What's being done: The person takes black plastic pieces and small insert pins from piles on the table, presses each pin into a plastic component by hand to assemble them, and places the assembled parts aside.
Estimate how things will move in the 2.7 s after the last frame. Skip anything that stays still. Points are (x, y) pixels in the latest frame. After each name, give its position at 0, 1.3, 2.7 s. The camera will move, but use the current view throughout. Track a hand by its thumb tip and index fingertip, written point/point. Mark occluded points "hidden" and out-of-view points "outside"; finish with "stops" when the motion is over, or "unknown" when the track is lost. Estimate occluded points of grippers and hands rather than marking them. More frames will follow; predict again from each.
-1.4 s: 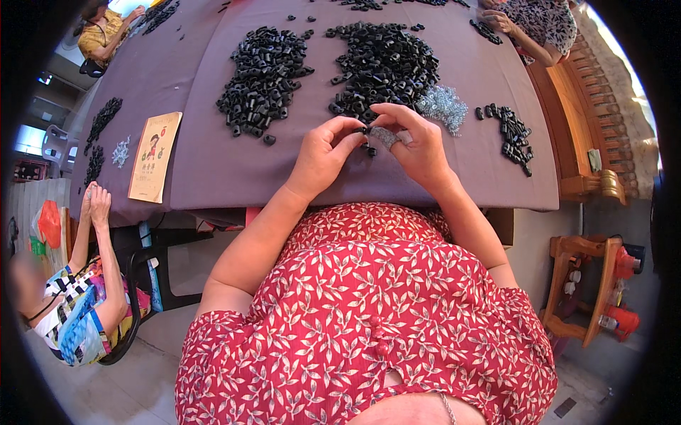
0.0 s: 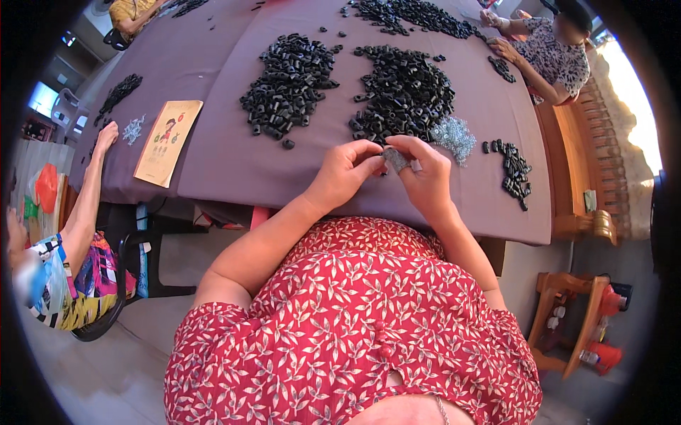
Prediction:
right hand: (394, 156)/(391, 139) (385, 170)/(376, 145) (381, 170)/(376, 146)

